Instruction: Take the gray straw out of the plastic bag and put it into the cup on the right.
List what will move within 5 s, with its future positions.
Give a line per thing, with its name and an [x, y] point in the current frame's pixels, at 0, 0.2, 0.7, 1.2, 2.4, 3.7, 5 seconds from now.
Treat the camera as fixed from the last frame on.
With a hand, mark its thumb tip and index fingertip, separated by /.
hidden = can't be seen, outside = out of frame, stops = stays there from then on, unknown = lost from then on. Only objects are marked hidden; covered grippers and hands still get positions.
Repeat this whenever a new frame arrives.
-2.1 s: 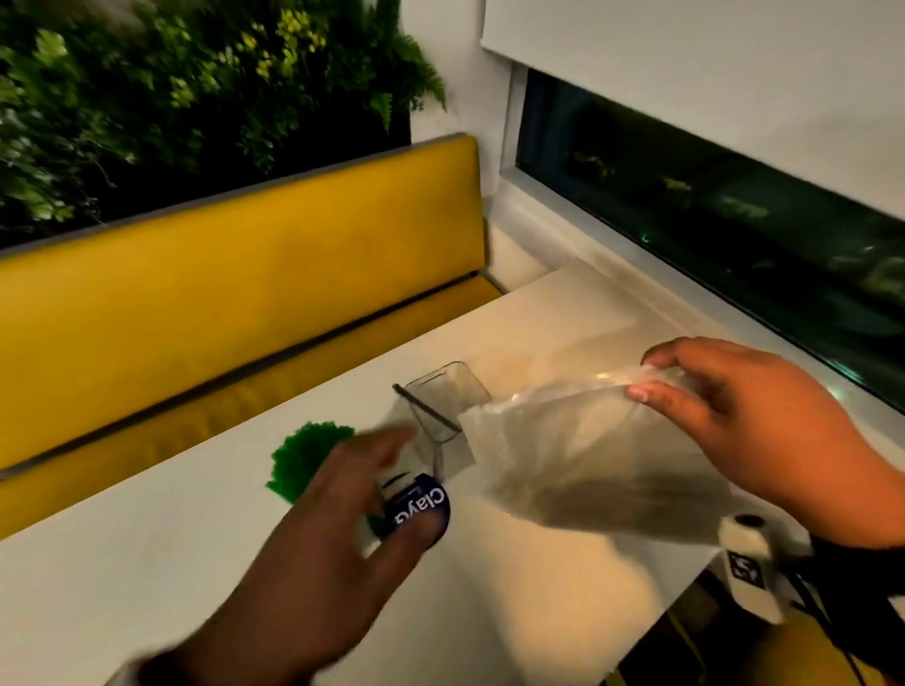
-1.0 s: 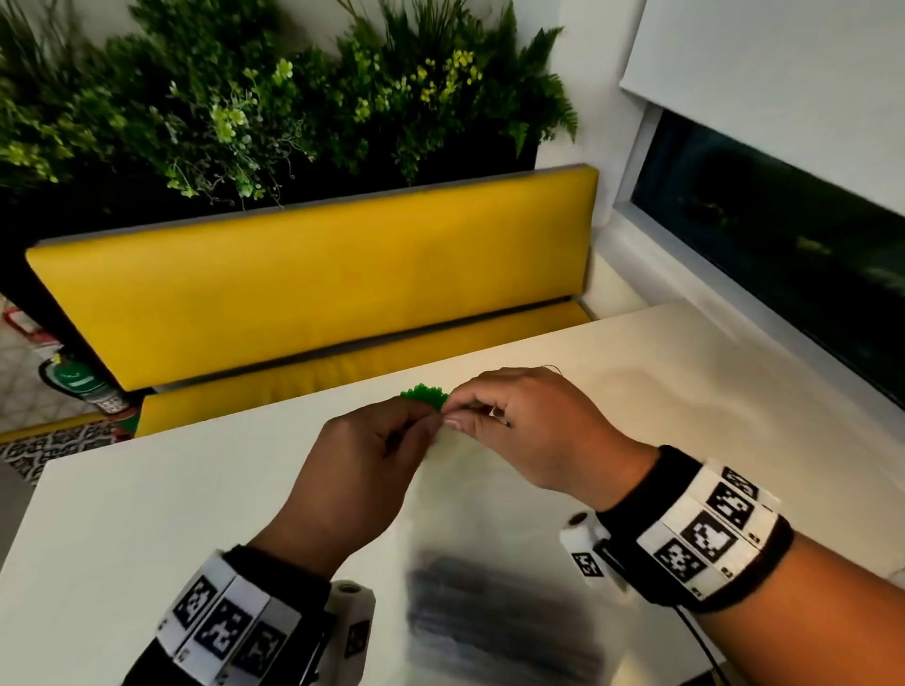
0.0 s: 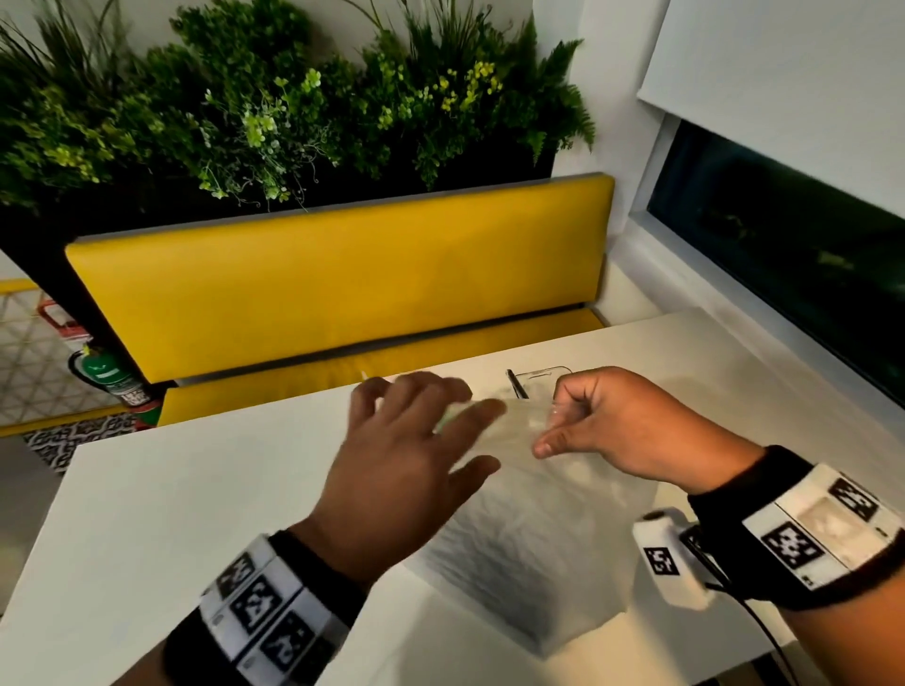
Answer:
translucent plastic bag: [537, 537] [537, 510] [564, 553] [561, 560] [516, 546] [505, 555] [529, 537]
left hand: [489, 454]/[491, 413] [480, 465]/[479, 454] [551, 547]/[560, 523] [533, 541]/[520, 494] [495, 595]/[495, 615] [520, 542]/[532, 538] [554, 533]/[555, 515]
right hand: [531, 457]/[558, 438] [543, 404]/[580, 426] [505, 424]/[514, 425] [638, 529]/[604, 517] [541, 496]/[528, 494] [548, 563]/[531, 513] [579, 518]/[565, 509]

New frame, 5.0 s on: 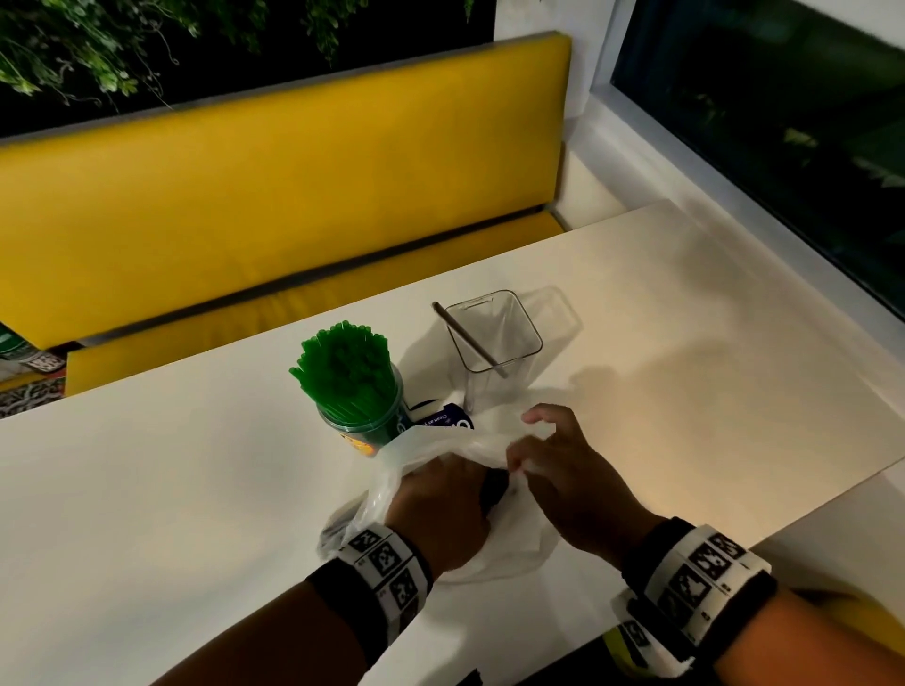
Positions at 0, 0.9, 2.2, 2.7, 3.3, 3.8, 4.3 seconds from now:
translucent plastic bag: [467, 502] [473, 490] [494, 537] [436, 498] [455, 514] [501, 551] [486, 546]
bunch of gray wrapped straws: [493, 488] [512, 506] [479, 330] [479, 330] [479, 330] [479, 330] hidden
bunch of gray wrapped straws: hidden hidden hidden hidden [514, 514] [516, 465] [463, 269]
left hand: [499, 488]/[502, 465] [513, 514]/[519, 492] [542, 392]/[543, 383] [505, 521]/[521, 484] [529, 506]/[525, 502] [581, 468]/[599, 448] [477, 216]/[460, 203]
right hand: [525, 473]/[507, 466] [550, 471]/[520, 471] [530, 495]/[533, 476] [526, 523]/[496, 482] [550, 503]/[512, 475] [570, 502]/[534, 474] [564, 505]/[529, 476]

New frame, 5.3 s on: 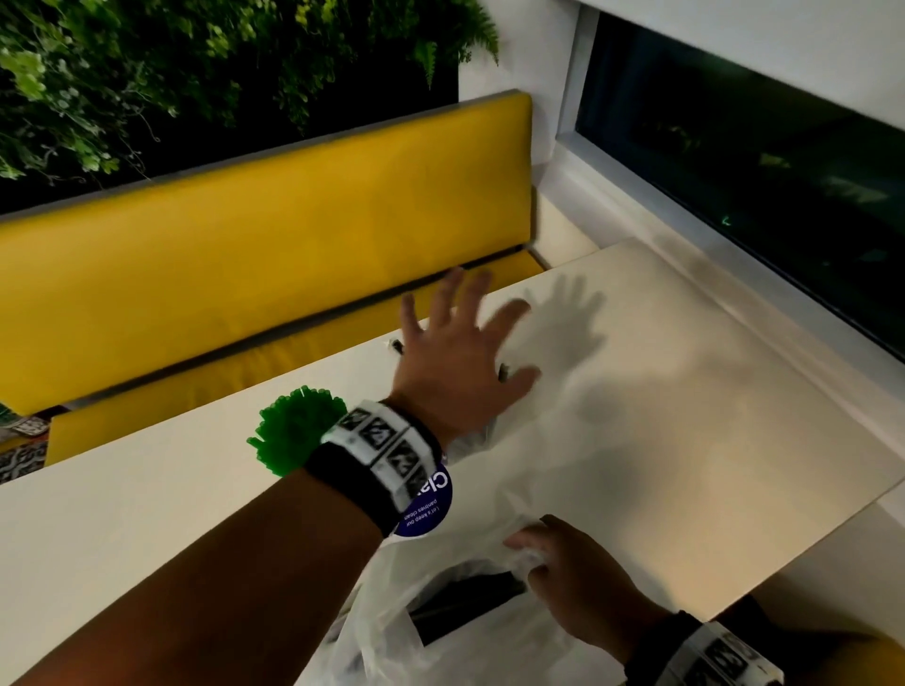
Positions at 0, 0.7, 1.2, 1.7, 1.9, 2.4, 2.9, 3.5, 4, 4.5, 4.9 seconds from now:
translucent plastic bag: [445, 608] [455, 629] [416, 595] [427, 610] [479, 651] [459, 613] [455, 601] [445, 603] [425, 597] [449, 591] [465, 588]
bunch of gray wrapped straws: hidden hidden hidden [492, 589] [474, 587] [395, 312] [461, 367] hidden hidden hidden hidden
bunch of gray wrapped straws: hidden hidden hidden hidden hidden hidden hidden hidden hidden [487, 567] [441, 499]
left hand: [534, 368]/[516, 305] [519, 448]/[516, 444] [493, 590]/[493, 561] [492, 594]/[492, 569] [499, 608]/[503, 596] [410, 264]/[396, 258] [467, 333]/[389, 254] [500, 389]/[491, 374] [493, 575]/[482, 560] [488, 588]/[488, 561] [476, 502]/[485, 486]
right hand: [533, 563]/[499, 535] [519, 562]/[500, 549] [491, 572]/[468, 544] [534, 553]/[508, 575] [519, 558]/[513, 564] [507, 522]/[526, 515] [517, 511]/[515, 521] [509, 529]/[504, 508] [492, 556]/[468, 528] [522, 538]/[499, 532] [517, 480]/[526, 492]

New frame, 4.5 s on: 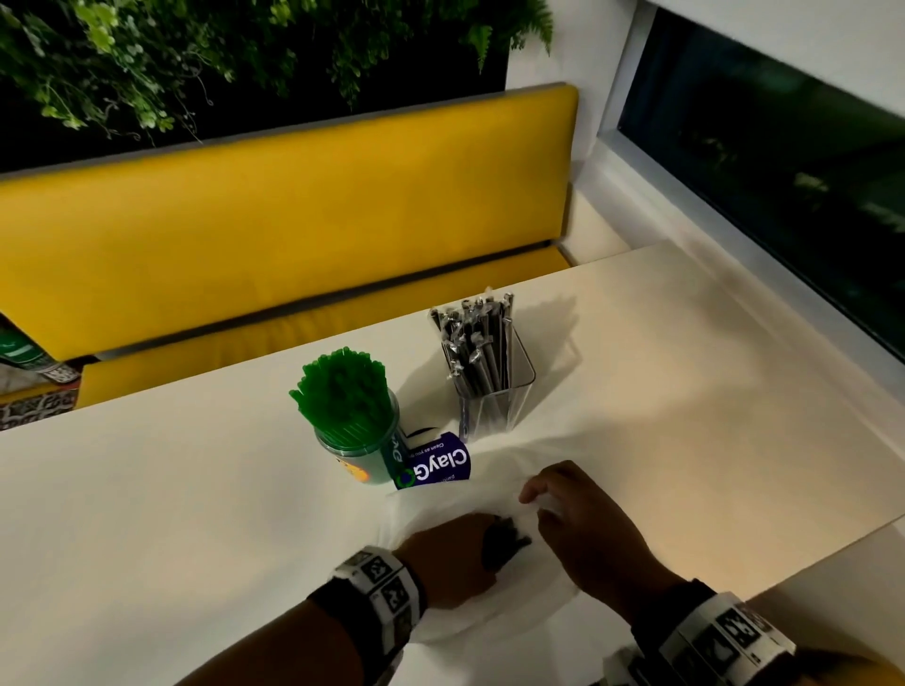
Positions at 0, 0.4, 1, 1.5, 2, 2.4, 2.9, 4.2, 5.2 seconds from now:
translucent plastic bag: [474, 552] [491, 549] [472, 479] [461, 472] [463, 478] [515, 530] [481, 478] [472, 506] [507, 488]
bunch of gray wrapped straws: [501, 543] [474, 464] [462, 291] [503, 346] hidden hidden hidden hidden hidden
bunch of gray wrapped straws: hidden [501, 508] [501, 508] [501, 508] [501, 508] [501, 508] hidden hidden [436, 298]
left hand: [504, 559]/[504, 536] [517, 463]/[526, 450] [479, 251]/[469, 251] [544, 286]/[488, 178] [522, 350]/[531, 304] [497, 441]/[491, 394] [520, 364]/[519, 319] [480, 503]/[492, 515] [465, 258]/[457, 256]
right hand: [544, 514]/[523, 504] [544, 457]/[552, 469] [536, 404]/[521, 391] [530, 392]/[522, 394] [532, 394]/[517, 391] [523, 452]/[540, 409] [527, 412]/[529, 375] [532, 525]/[539, 514] [565, 396]/[561, 364]

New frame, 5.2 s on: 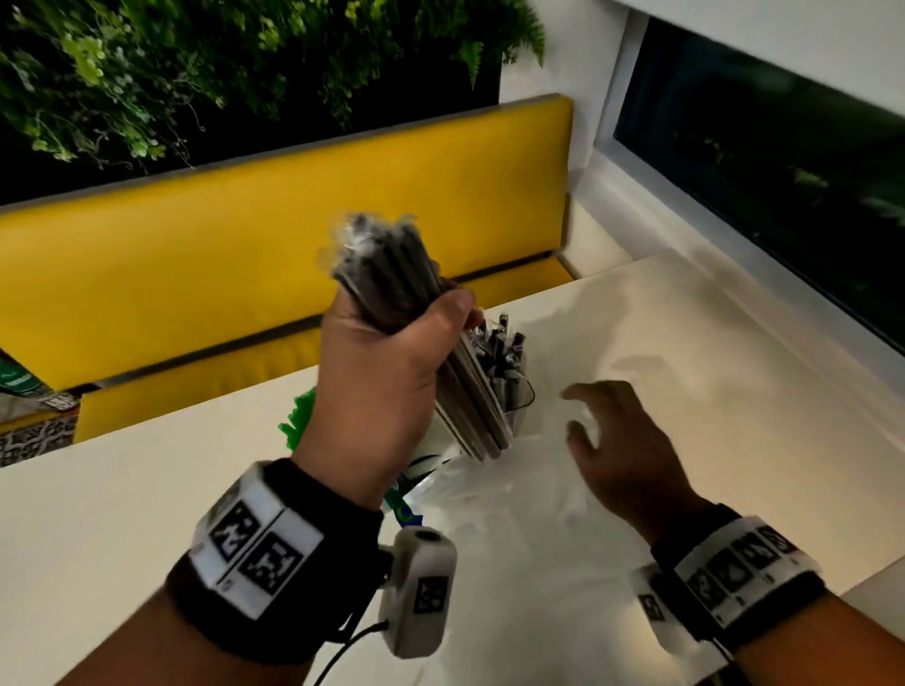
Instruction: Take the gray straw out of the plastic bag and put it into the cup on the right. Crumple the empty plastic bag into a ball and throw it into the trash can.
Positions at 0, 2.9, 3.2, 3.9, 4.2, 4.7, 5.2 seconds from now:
translucent plastic bag: [509, 552] [852, 503] outside outside outside outside outside
right hand: [570, 426]/[565, 392] [837, 535]/[852, 513] outside/[873, 527] outside/[902, 530] outside [762, 576]/[729, 507] [768, 505]/[761, 483]

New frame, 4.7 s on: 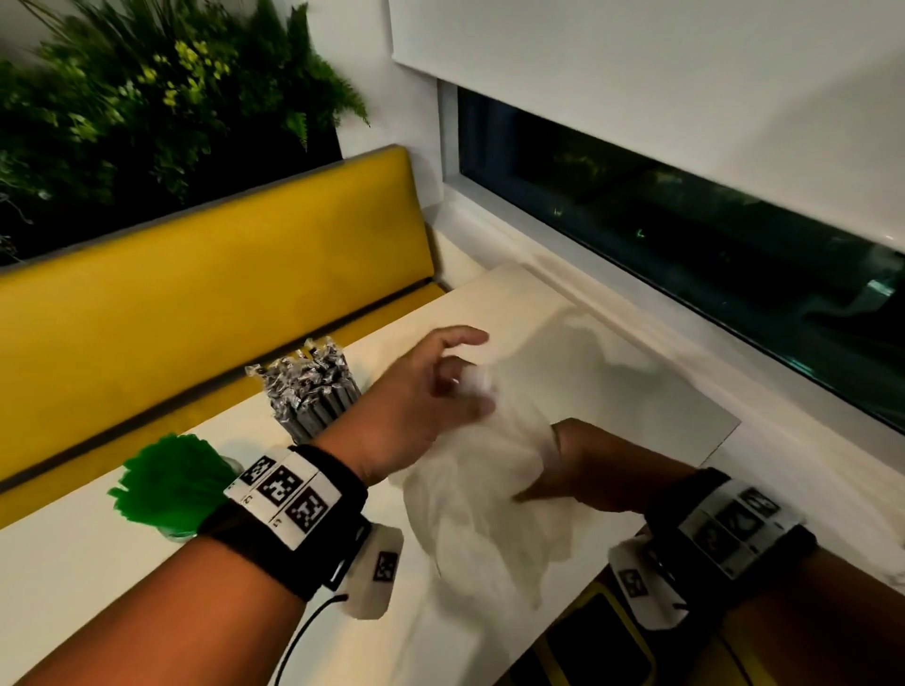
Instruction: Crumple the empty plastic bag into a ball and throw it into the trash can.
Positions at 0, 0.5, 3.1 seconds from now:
translucent plastic bag: [488, 488] [506, 444] hidden
left hand: [492, 402]/[485, 341] [511, 449]/[517, 441] unknown
right hand: [505, 500]/[491, 455] [510, 445]/[501, 430] unknown

